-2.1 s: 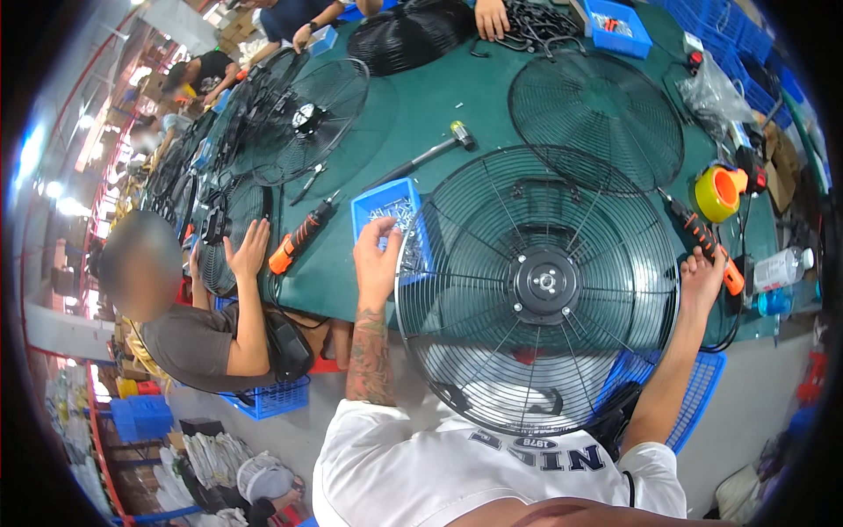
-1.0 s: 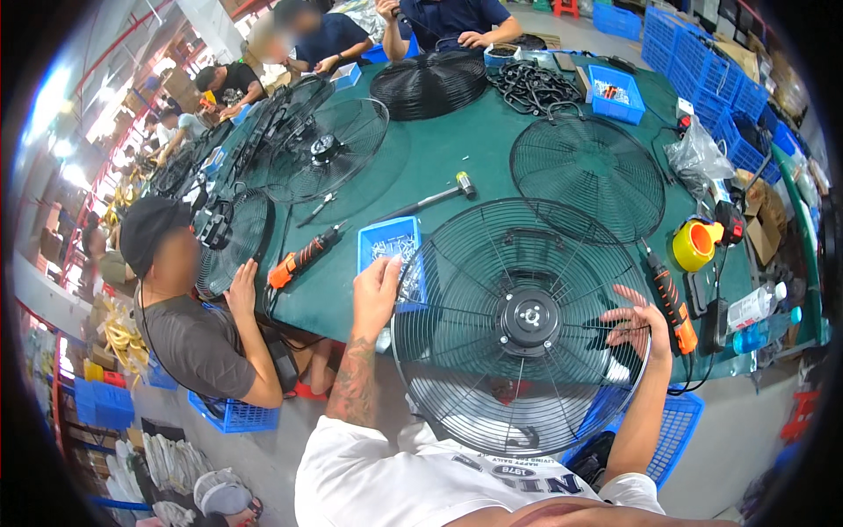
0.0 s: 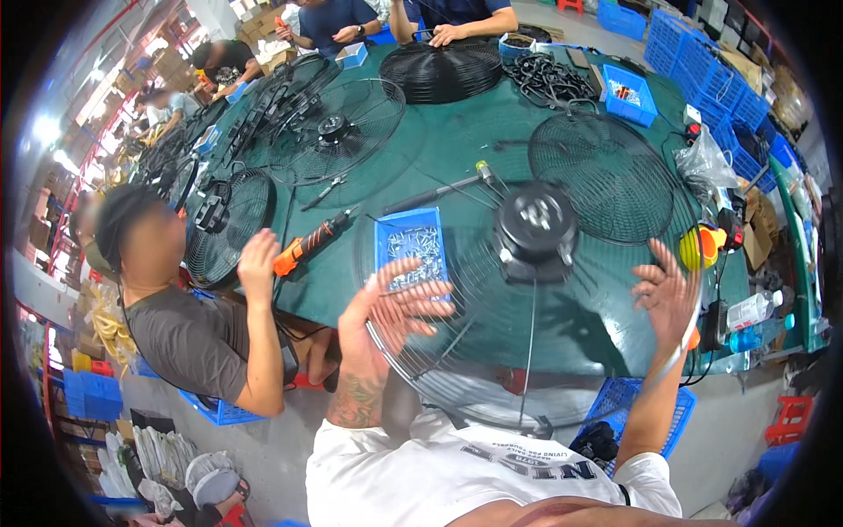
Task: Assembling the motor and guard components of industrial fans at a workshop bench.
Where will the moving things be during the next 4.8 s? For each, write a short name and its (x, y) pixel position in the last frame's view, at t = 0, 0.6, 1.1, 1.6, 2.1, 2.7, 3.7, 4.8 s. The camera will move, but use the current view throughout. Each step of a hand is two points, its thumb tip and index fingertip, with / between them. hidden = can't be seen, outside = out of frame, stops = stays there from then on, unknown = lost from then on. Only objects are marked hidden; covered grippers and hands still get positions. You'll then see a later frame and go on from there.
black wire fan guard with motor attached: (533, 257) (323, 73) (292, 73) (306, 82) (317, 81) (302, 89) stops
left hand: (372, 274)/(418, 264) (289, 91)/(299, 92) (277, 93)/(274, 97) (285, 116)/(284, 116) (294, 104)/(299, 115) (435, 244)/(419, 237) (604, 382)/(626, 333) (612, 367)/(645, 326)
right hand: (693, 267)/(647, 246) (567, 342)/(588, 314) (561, 349)/(584, 323) (566, 352)/(587, 326) (568, 348)/(590, 323) (553, 338)/(574, 320) (529, 450)/(525, 459) (531, 437)/(527, 455)

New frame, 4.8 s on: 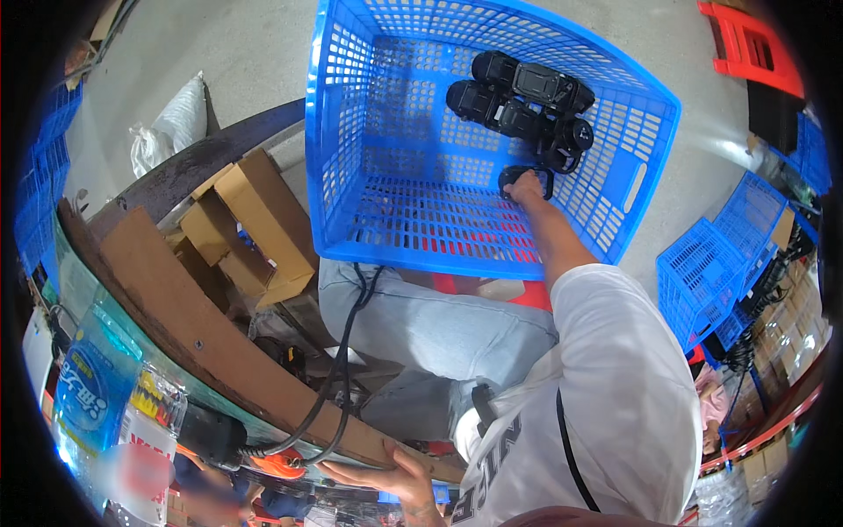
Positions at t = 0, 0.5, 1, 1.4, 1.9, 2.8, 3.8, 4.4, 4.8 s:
black fan motor with handle: (522, 182) (476, 177) (426, 223) (462, 485) (407, 518) (393, 500) stops
round black wire fan guard: (234, 436) (234, 436) (234, 436) (234, 436) (234, 436) (234, 436) (227, 432) outside (344, 522)
left hand: (390, 447)/(326, 463) (387, 442)/(322, 458) (403, 447)/(343, 468) (488, 505)/(416, 474) (438, 488)/(392, 499) (429, 468)/(389, 483) (421, 471)/(384, 482) (414, 472)/(381, 484) outside/(391, 511)
right hand: (502, 191)/(528, 177) (472, 180)/(485, 177) (450, 235)/(454, 187) (494, 459)/(463, 425) (438, 486)/(394, 494) (420, 488)/(368, 494) (250, 451)/(227, 442) outside outside

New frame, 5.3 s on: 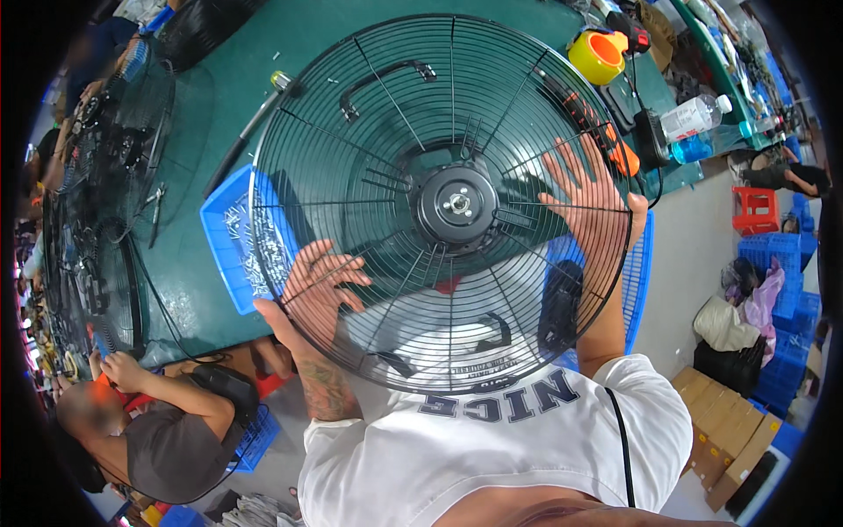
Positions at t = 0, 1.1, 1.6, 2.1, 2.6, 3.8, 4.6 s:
orange and black electric screwdriver: (599, 132) (599, 132) (599, 132) (609, 130) (584, 117) (592, 124) (594, 126)
small bunch of silver screws: hidden hidden hidden hidden (261, 258) (221, 262) (238, 258)
left hand: (246, 308)/(328, 240) (257, 311)/(328, 234) (259, 299)/(335, 236) (257, 355)/(309, 308) (268, 265)/(251, 249) (215, 258)/(220, 247) (228, 246)/(228, 247)
right hand: (638, 199)/(581, 137) (621, 238)/(578, 181) (650, 166)/(619, 167) (643, 154)/(612, 165) (627, 136)/(616, 127) (626, 133)/(614, 127) (630, 134)/(621, 125)

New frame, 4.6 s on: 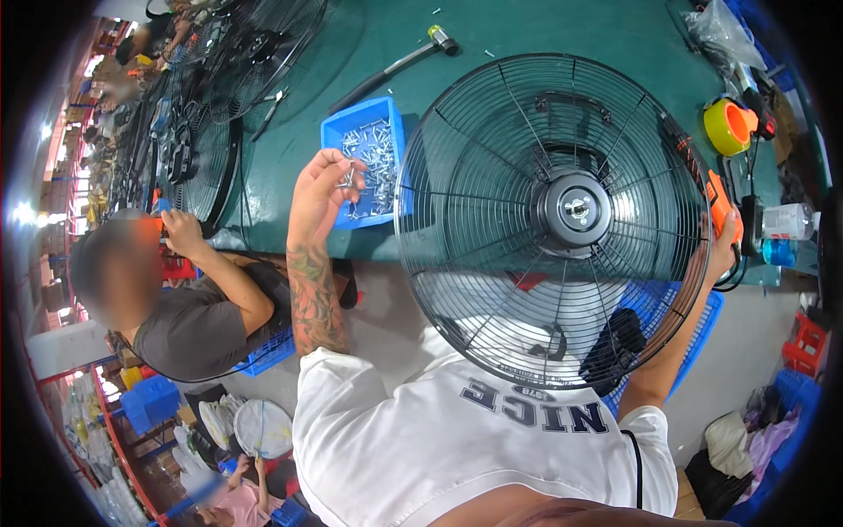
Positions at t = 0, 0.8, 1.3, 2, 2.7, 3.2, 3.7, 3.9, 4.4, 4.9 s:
orange and black electric screwdriver: (709, 192) (755, 204) (759, 201) (735, 398) (756, 352) (722, 146) (709, 138) (712, 144) (676, 104) (626, 82)
small bunch of silver screws: (349, 177) (353, 175) (350, 169) hidden hidden (378, 164) (364, 150) (370, 161) (384, 188) (383, 193)
silver screw: hidden hidden hidden (579, 289) (606, 298) (718, 230) hidden hidden hidden hidden
left hand: (344, 162)/(344, 163) (351, 166)/(351, 144) (348, 154)/(366, 154) (574, 300)/(579, 283) (568, 290)/(567, 273) (378, 138)/(380, 119) (356, 137)/(366, 148) (389, 156)/(391, 168) (415, 170)/(409, 183) (416, 173)/(406, 190)
right hand: (736, 214)/(731, 203) (775, 184)/(779, 175) (763, 176)/(762, 166) (760, 472)/(788, 398) (787, 418)/(798, 322) (765, 137)/(743, 131) (725, 116)/(709, 109) (699, 128)/(686, 113) (709, 174)/(663, 112) (753, 211)/(674, 122)

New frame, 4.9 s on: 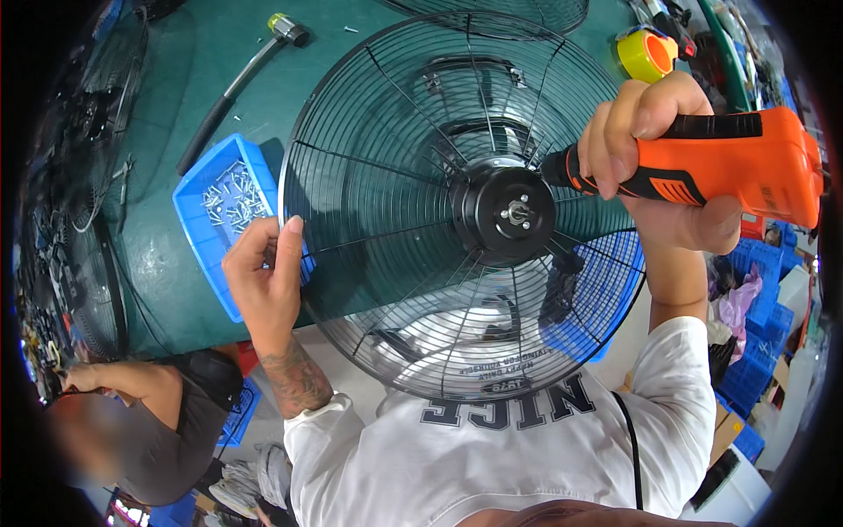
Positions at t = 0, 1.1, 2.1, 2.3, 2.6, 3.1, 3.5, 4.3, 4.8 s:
orange and black electric screwdriver: (685, 161) (686, 130) (676, 400) (668, 402) (682, 150) (616, 116) (592, 111) (612, 124) (647, 422)
small bunch of silver screws: (267, 261) (256, 259) (235, 228) (231, 221) (225, 211) hidden hidden (310, 211) (322, 242)
silver screw: hidden hidden (482, 261) (459, 310) (462, 187) (453, 183) (450, 185) (456, 177) (456, 177)
left hand: (294, 221)/(290, 243) (271, 221)/(263, 206) (489, 319)/(466, 303) (461, 312)/(427, 266) (201, 202)/(208, 164) (242, 188)/(258, 177) (280, 185)/(278, 180) (323, 217)/(308, 198) (472, 303)/(468, 288)
right hand: (753, 249)/(647, 115) (761, 178)/(633, 78) unknown

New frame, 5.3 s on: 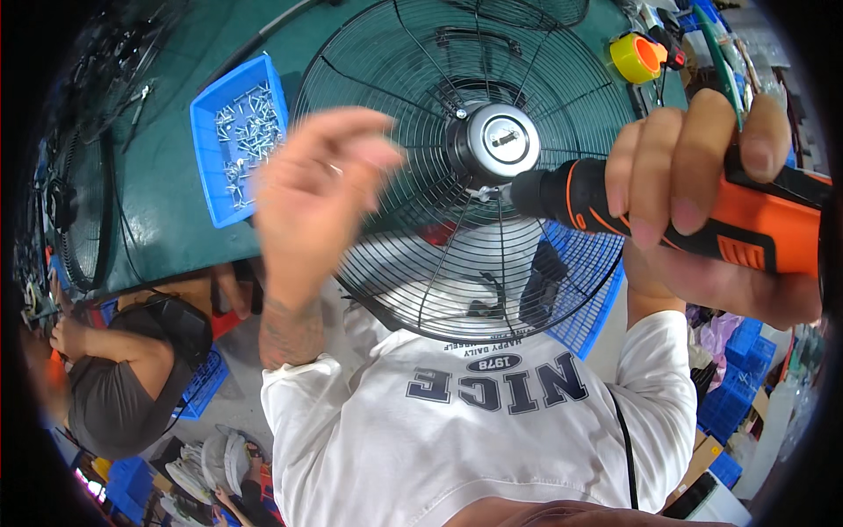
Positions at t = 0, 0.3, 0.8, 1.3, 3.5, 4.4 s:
orange and black electric screwdriver: (672, 204) (646, 171) (621, 206) (643, 224) (677, 175) (668, 184)
small bunch of silver screws: (335, 169) (272, 147) (300, 126) (302, 146) (263, 135) (269, 143)
silver screw: (482, 194) (461, 174) (445, 167) (463, 179) (476, 172) (476, 172)
left hand: (371, 161)/(366, 125) (261, 121)/(283, 83) (289, 120)/(311, 70) (287, 114)/(312, 72) (249, 120)/(256, 95) (255, 132)/(264, 107)
right hand: (791, 356)/(742, 164) (745, 291)/(624, 120) (665, 329)/(612, 190) (652, 299)/(594, 211) (742, 244)/(668, 131) (676, 233)/(616, 159)

